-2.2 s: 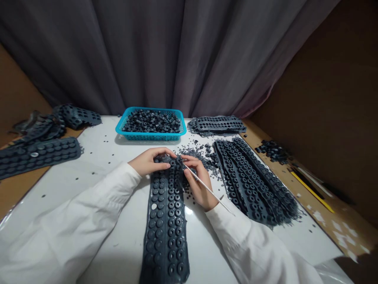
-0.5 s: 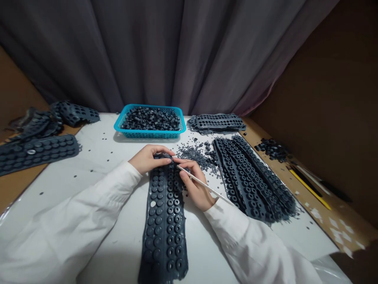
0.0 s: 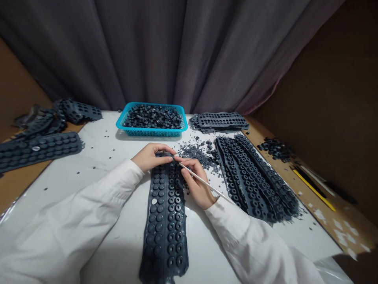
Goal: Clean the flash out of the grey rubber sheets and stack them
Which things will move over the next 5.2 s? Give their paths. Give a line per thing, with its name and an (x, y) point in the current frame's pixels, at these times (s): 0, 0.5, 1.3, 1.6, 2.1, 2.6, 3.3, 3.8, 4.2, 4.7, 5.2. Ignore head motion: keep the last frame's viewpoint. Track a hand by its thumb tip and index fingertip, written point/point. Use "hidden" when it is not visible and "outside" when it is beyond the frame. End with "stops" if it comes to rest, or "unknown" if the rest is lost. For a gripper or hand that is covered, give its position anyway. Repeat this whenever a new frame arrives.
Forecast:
grey rubber sheet with rows of round parts and a white dot: (167, 201) (167, 200) (161, 185) stops
thin white stick tool: (207, 184) (208, 181) (212, 182) (219, 191) (205, 268) (208, 272) (207, 249) (204, 261) (197, 236) stops
left hand: (174, 160)/(175, 154) (173, 162)/(174, 155) (162, 143)/(163, 139) (162, 142)/(163, 133) (147, 276)/(158, 244) (148, 271)/(157, 243) stops
right hand: (184, 169)/(182, 165) (184, 169)/(182, 167) (187, 167)/(185, 165) (188, 176)/(185, 173) (170, 259)/(167, 252) (167, 258)/(165, 250) (172, 228)/(168, 226) (167, 237)/(162, 235) (166, 229)/(162, 226) (170, 210)/(164, 208) (164, 216)/(160, 215)

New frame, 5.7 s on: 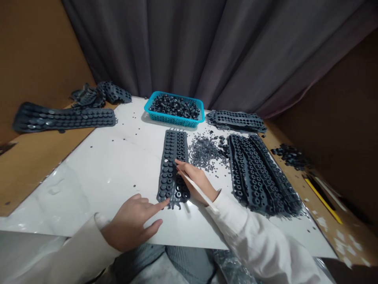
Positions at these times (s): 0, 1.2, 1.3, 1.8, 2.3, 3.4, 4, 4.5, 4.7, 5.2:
thin white stick tool: (199, 191) (198, 183) (199, 183) (199, 179) (199, 173) (197, 165) (195, 176) (197, 164) (197, 166) (200, 162)
right hand: (180, 173)/(175, 171) (176, 177)/(173, 178) (176, 176)/(173, 177) (180, 167)/(174, 166) (176, 170)/(175, 171) (178, 163)/(177, 163) (177, 161)/(173, 161) (178, 164)/(176, 163) (178, 162)/(175, 163) (182, 153)/(178, 152)

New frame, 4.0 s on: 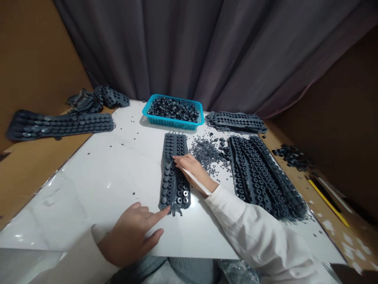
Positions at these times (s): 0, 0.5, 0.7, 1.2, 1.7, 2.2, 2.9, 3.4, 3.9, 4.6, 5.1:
thin white stick tool: (197, 181) (198, 170) (198, 171) (201, 167) (197, 170) (198, 159) (198, 153) (194, 157) (194, 154) stops
right hand: (177, 166)/(173, 167) (178, 169)/(176, 169) (178, 168)/(175, 169) (182, 158)/(178, 157) (177, 163)/(173, 163) (177, 159)/(175, 158) (179, 150)/(177, 150) (176, 153)/(172, 152) (180, 146)/(177, 146) (175, 152)/(174, 152) (176, 151)/(175, 152)

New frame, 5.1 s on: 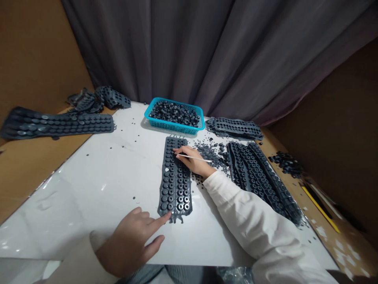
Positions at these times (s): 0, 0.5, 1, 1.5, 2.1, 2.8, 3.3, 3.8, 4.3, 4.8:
thin white stick tool: (194, 158) (196, 149) (194, 154) (195, 147) (194, 144) (191, 139) (188, 138) (190, 135) (187, 135) (186, 138)
right hand: (177, 156)/(176, 156) (180, 145)/(178, 145) (177, 149)/(175, 150) (178, 147)/(177, 147) (179, 142)/(177, 141) (179, 136)/(177, 137) (176, 139)/(175, 139) (178, 135)/(177, 136) (175, 136)/(175, 137) (172, 138)/(171, 139)

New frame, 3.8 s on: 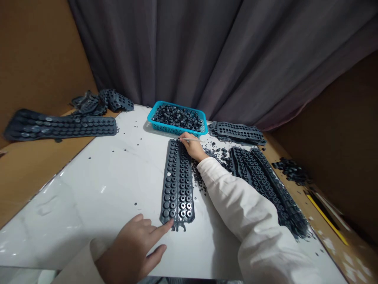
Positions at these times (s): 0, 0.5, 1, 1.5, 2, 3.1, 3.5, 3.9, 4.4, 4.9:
thin white stick tool: (193, 140) (190, 140) (189, 143) (188, 142) (201, 156) (204, 265) (204, 265) (207, 256) (204, 260) (208, 240)
left hand: (158, 240)/(173, 223) (159, 238)/(172, 222) (158, 240)/(172, 222) (159, 239)/(172, 223) (160, 241)/(173, 222) (159, 233)/(165, 224) stops
right hand: (180, 139)/(179, 140) (178, 140)/(177, 141) (175, 143)/(174, 143) (176, 139)/(173, 139) (180, 158)/(177, 158) (173, 230)/(171, 228) (172, 225)/(171, 224) (175, 229)/(172, 225) (173, 226)/(171, 225) (175, 229)/(172, 225)

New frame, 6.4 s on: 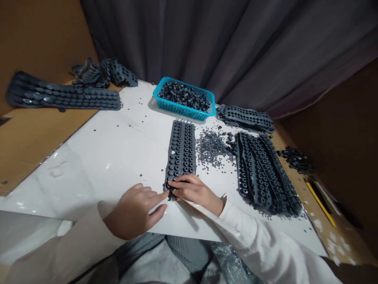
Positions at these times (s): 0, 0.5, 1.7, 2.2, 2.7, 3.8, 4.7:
thin white stick tool: (209, 215) (205, 221) (207, 196) (209, 186) (201, 194) (208, 182) (203, 175)
right hand: (176, 197)/(174, 194) (181, 187)/(177, 185) (179, 181)/(176, 180) (183, 169)/(179, 167) (181, 168)/(176, 166) (182, 167)/(177, 165) (180, 165)/(176, 161)

